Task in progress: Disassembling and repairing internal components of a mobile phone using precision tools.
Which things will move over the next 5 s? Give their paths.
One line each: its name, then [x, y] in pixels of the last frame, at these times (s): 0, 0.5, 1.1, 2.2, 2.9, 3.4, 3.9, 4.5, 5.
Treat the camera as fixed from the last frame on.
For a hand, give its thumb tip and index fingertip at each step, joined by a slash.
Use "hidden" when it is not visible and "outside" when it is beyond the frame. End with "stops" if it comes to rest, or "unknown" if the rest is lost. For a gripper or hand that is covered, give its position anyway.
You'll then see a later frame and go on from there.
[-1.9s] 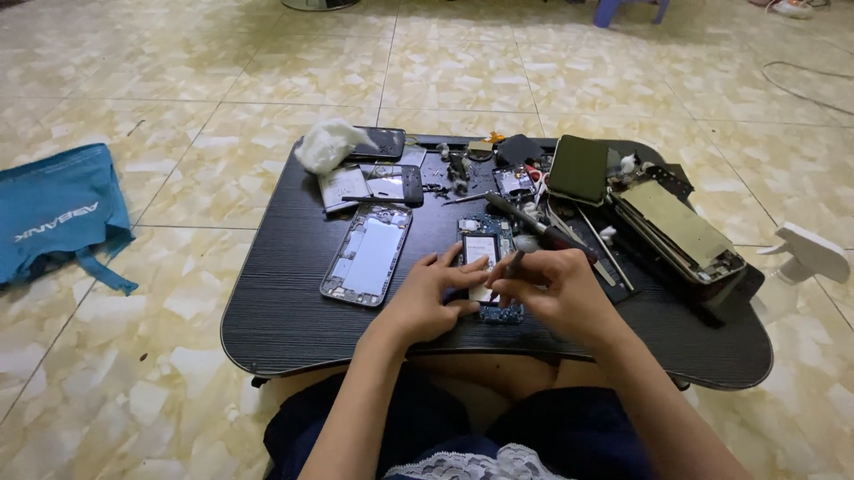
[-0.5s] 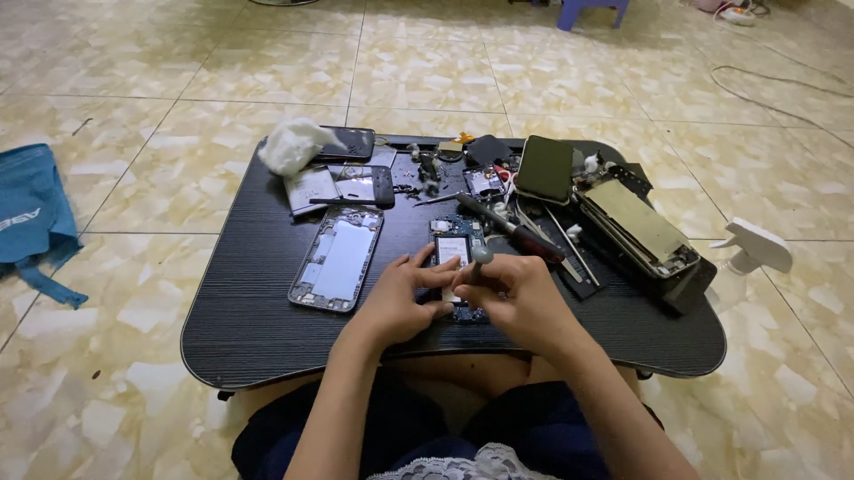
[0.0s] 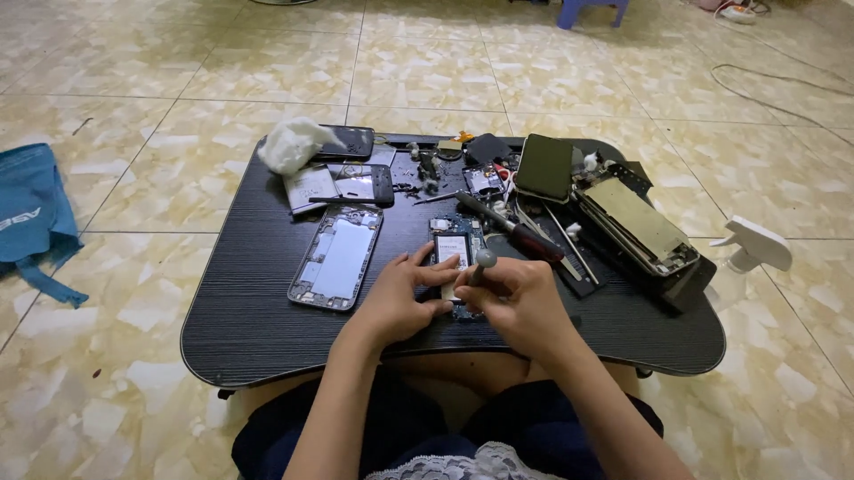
silver precision screwdriver: [476, 273] [475, 265] [480, 267] [482, 266] [470, 265] [492, 259] [537, 265] [540, 264] [508, 259]
left hand: [452, 311]/[462, 273] [454, 311]/[461, 272] [453, 310]/[462, 272] [453, 310]/[459, 272] [453, 313]/[459, 274] [451, 308]/[462, 270] [449, 325]/[459, 272] [450, 307]/[460, 273] [448, 263]/[430, 245]
right hand: [461, 289]/[459, 288] [458, 285]/[460, 282] [467, 284]/[459, 275] [462, 285]/[457, 274] [462, 282]/[458, 281] [467, 269]/[471, 267] [536, 247]/[526, 262] [541, 240]/[526, 258] [497, 275]/[499, 272]

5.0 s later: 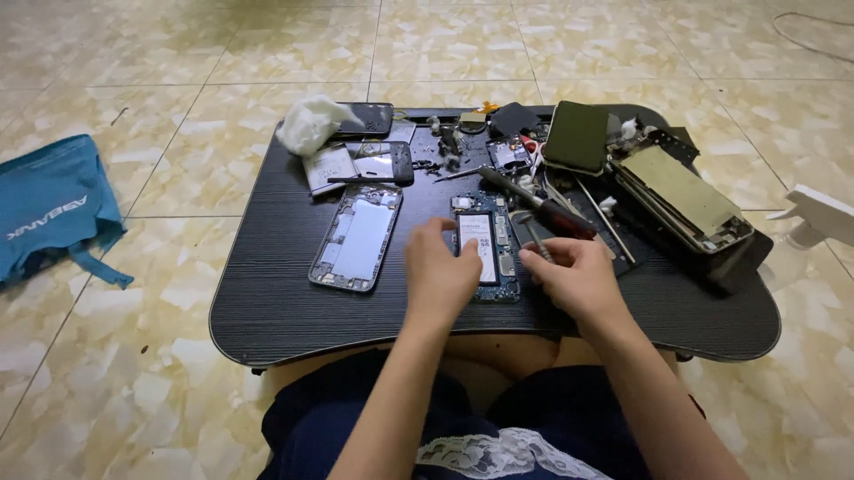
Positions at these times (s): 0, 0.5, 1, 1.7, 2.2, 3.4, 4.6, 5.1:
opened phone with blue circuit board and white battery: [484, 248] [488, 248] [489, 246] [487, 252] [493, 247] [503, 250] stops
silver precision screwdriver: [536, 240] [531, 244] [533, 240] [536, 218] [550, 217] [565, 218] stops
left hand: [472, 245]/[453, 227] [481, 233]/[456, 227] [483, 227]/[448, 226] [465, 228]/[451, 221] [471, 223]/[457, 208] [482, 229]/[467, 212] [506, 250]/[479, 236] [507, 251]/[478, 236]
right hand: [524, 257]/[527, 254] [515, 267]/[517, 249] [519, 264]/[521, 249] [502, 230]/[512, 230] [510, 234]/[523, 226] [524, 237]/[533, 226] stops

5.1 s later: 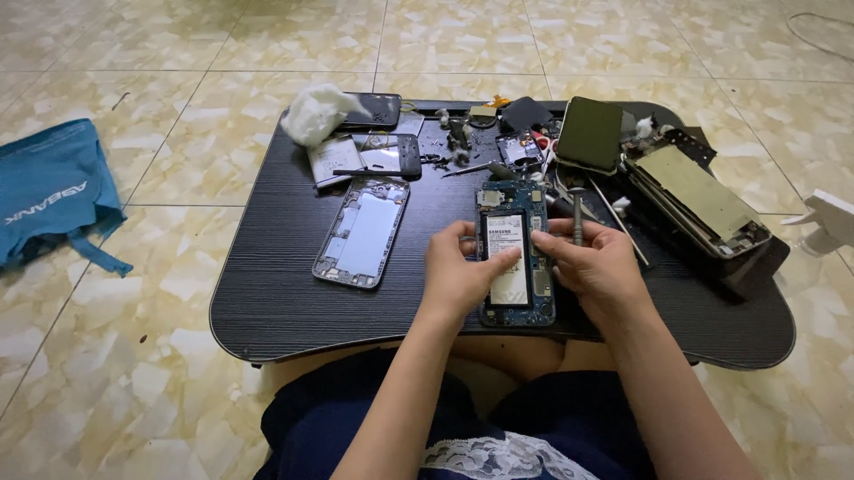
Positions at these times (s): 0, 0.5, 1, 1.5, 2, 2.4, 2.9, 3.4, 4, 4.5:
silver precision screwdriver: [578, 223] [576, 224] [578, 223] [580, 221] [581, 221] [583, 222] [583, 221] [582, 181] [598, 171] [615, 172]
left hand: [515, 252]/[486, 236] [514, 254]/[485, 237] [507, 256]/[490, 230] [507, 255]/[493, 227] [509, 257]/[497, 227] [510, 258]/[498, 224] [513, 258]/[497, 217] [510, 266]/[494, 225] [514, 265]/[495, 219] [515, 261]/[495, 216]
right hand: [536, 237]/[546, 228] [535, 240]/[546, 229] [540, 232]/[546, 224] [543, 232]/[547, 222] [545, 232]/[548, 221] [545, 233]/[550, 221] [545, 231]/[550, 208] [528, 201]/[541, 178] [553, 185]/[559, 174] [569, 185]/[570, 177]

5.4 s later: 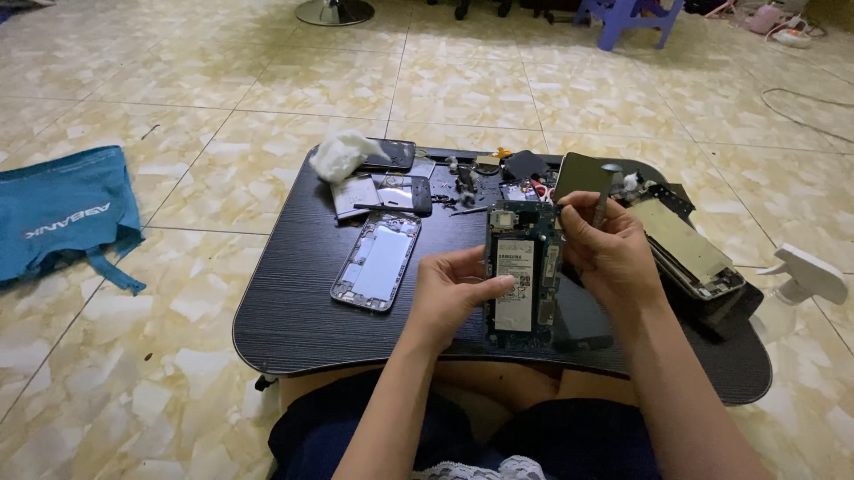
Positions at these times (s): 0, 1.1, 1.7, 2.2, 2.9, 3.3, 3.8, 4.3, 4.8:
opened phone with blue circuit board and white battery: [522, 276] [521, 286] [516, 287] [512, 289] [512, 292] [510, 294] [500, 279] stops
silver precision screwdriver: [603, 200] [589, 216] [585, 219] [581, 221] [576, 229] [564, 234] [554, 245] [559, 250] [570, 244]
left hand: [513, 284]/[497, 243] [513, 293]/[500, 255] [511, 292]/[498, 256] [508, 295]/[495, 259] [498, 294]/[487, 266] [497, 286]/[481, 265] [487, 270]/[470, 253] [500, 286]/[469, 243] [498, 284]/[469, 239]
right hand: [565, 210]/[565, 202] [539, 230]/[558, 216] [531, 231]/[555, 213] [532, 233]/[554, 217] [529, 236]/[550, 223] [523, 240]/[541, 227] [519, 276]/[526, 252] [521, 280]/[526, 250] [550, 247]/[538, 246]

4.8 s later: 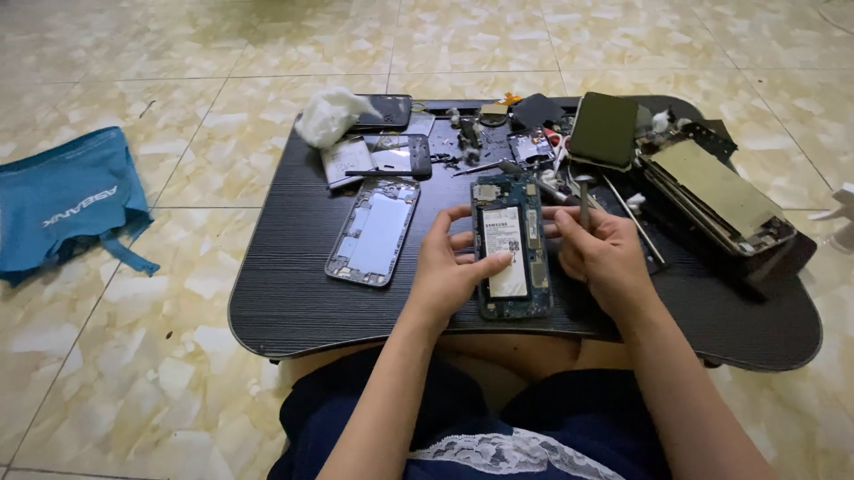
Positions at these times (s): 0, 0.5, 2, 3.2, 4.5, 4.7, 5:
silver precision screwdriver: [584, 209] [590, 209] [570, 219] [575, 214] [571, 220] stops
left hand: [505, 259]/[473, 211] [497, 248]/[459, 206] [500, 246]/[458, 209] [502, 253]/[468, 212] [489, 227]/[470, 221] [480, 230]/[466, 221] [483, 232]/[468, 222]
right hand: [562, 215]/[549, 214] [566, 216]/[550, 209] [531, 239]/[533, 216] [559, 219]/[546, 212] [534, 237]/[537, 219] stops

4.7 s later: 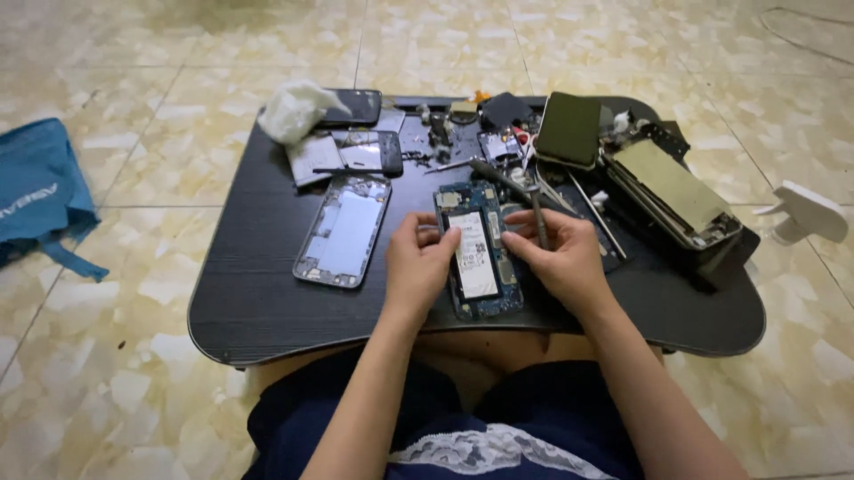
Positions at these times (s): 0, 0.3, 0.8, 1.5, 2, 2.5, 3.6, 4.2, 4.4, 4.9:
opened phone with blue circuit board and white battery: [478, 251] [478, 252] [479, 251] [482, 257] [484, 255] [484, 258] [489, 255] [490, 243] [492, 239] [490, 228]
silver precision screwdriver: [540, 221] [542, 223] [557, 209] [538, 194] [543, 189] [532, 198] [534, 196] [533, 182] [533, 179] [528, 173]
left hand: [455, 231]/[441, 222] [458, 233]/[443, 223] [457, 233]/[443, 222] [463, 237]/[446, 229] [462, 237]/[446, 224] [463, 239]/[447, 225] [476, 200]/[455, 200] [470, 176]/[467, 183] [451, 165]/[457, 185] [445, 181]/[457, 172]
right hand: [506, 241]/[509, 220] [506, 243]/[511, 222] [543, 209]/[525, 210] [563, 169]/[524, 183] [561, 180]/[535, 172] [496, 215]/[522, 186] [501, 211]/[525, 182] [502, 199]/[526, 173] [501, 195]/[524, 169] [501, 184]/[517, 162]

